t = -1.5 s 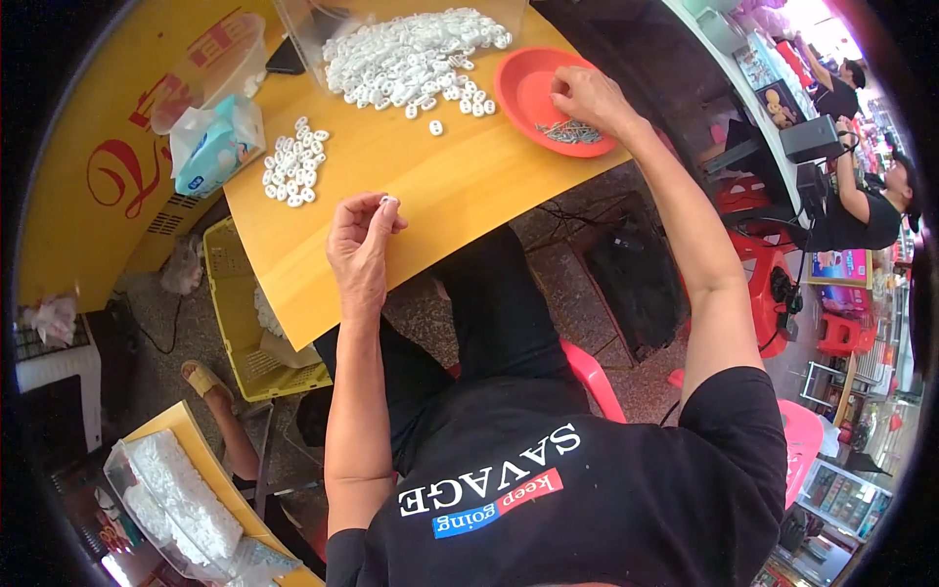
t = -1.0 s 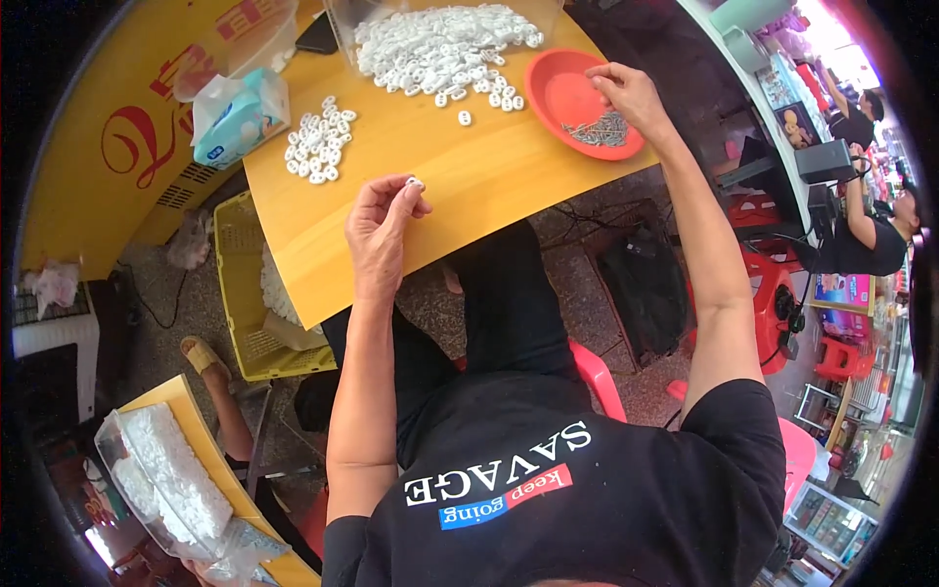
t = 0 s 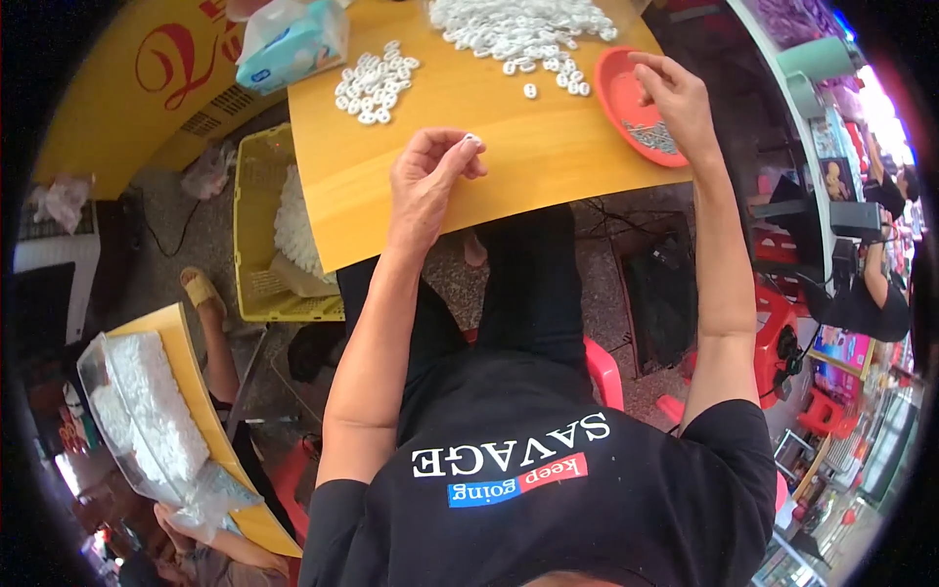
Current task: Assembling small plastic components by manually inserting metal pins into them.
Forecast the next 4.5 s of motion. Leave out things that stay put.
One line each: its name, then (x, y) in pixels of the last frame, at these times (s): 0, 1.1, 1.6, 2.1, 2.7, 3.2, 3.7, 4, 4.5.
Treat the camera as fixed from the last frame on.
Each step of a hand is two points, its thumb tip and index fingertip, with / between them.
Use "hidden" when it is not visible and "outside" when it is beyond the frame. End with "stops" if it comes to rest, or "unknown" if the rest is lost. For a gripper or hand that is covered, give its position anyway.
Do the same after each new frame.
white oval plastic shell: (530, 91) (530, 91) (530, 91) (530, 91) (529, 87) (480, 119) (486, 127) (477, 118) (481, 120)
small metal pin: (631, 56) (480, 135) (479, 132) hidden hidden hidden hidden hidden hidden
right hand: (639, 73)/(632, 63) (487, 130)/(487, 136) (489, 130)/(490, 132) (475, 131)/(483, 137) (527, 84)/(536, 79) (491, 121)/(480, 113) (491, 129)/(488, 120) (488, 122)/(484, 111) (493, 128)/(493, 111)

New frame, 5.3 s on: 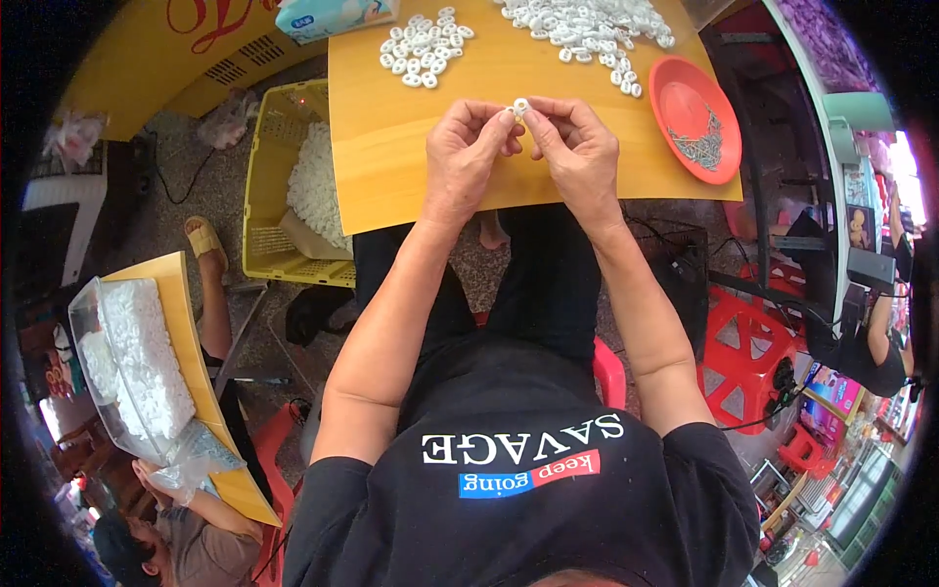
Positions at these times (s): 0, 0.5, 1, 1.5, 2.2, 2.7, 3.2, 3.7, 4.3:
small white plastic insert: (512, 110) (509, 112) (501, 116) (454, 123) hidden hidden hidden hidden hidden
white oval plastic shell: (521, 106) (514, 107) (504, 111) (458, 122) hidden hidden hidden hidden hidden
white oval plastic shell: hidden hidden hidden hidden (558, 58) (547, 71) (540, 66) (563, 85) (563, 85)
left hand: (508, 113)/(506, 116) (508, 115)/(507, 117) (486, 112)/(511, 103) (450, 128)/(472, 118) (378, 124)/(367, 99) (499, 99)/(503, 82) (504, 104)/(507, 89) (506, 106)/(511, 92) (511, 107)/(515, 96)
right hand: (529, 114)/(529, 104) (521, 115)/(520, 108) (526, 117)/(525, 84) (480, 130)/(475, 92) (569, 67)/(569, 55) (569, 75)/(570, 61) (544, 67)/(547, 59) (577, 70)/(575, 63) (562, 60)/(563, 50)

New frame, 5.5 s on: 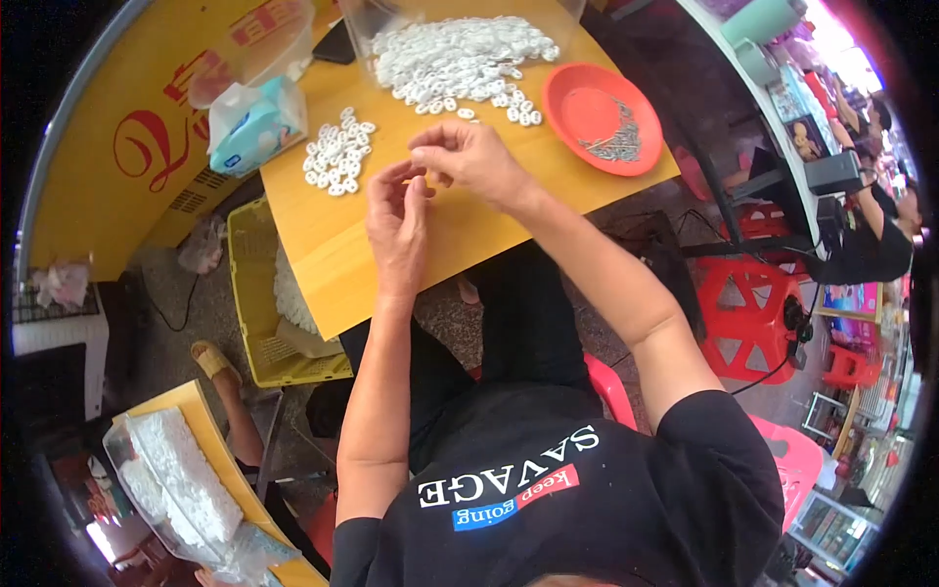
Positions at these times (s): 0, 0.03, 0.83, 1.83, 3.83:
right hand: (419, 150)/(413, 146) (417, 155)/(412, 153) (536, 117)/(535, 111) (575, 95)/(572, 87) (430, 107)/(432, 101)

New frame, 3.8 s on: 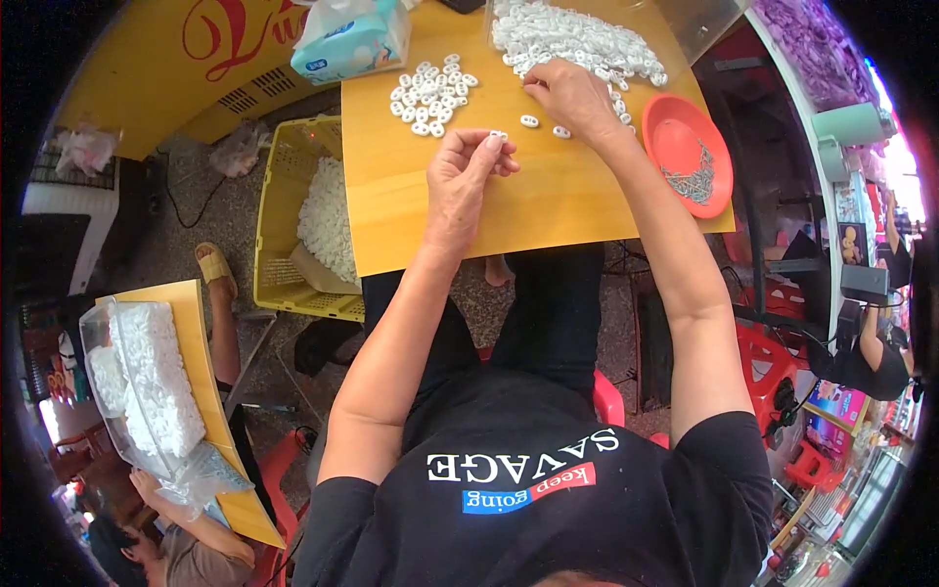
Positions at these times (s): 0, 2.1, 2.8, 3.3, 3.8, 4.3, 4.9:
white oval plastic shell: (530, 120) (530, 120) (530, 120) (523, 118) (526, 129) (511, 140) (522, 130)
small white plastic insert: hidden (517, 150) (512, 150) (510, 143) (504, 140) (499, 136) (513, 146)
right hand: (530, 84)/(533, 79) (527, 147)/(526, 154) (522, 145)/(525, 153) (529, 116)/(531, 105) (536, 126)/(524, 116) (522, 144)/(523, 140) (534, 129)/(534, 127)

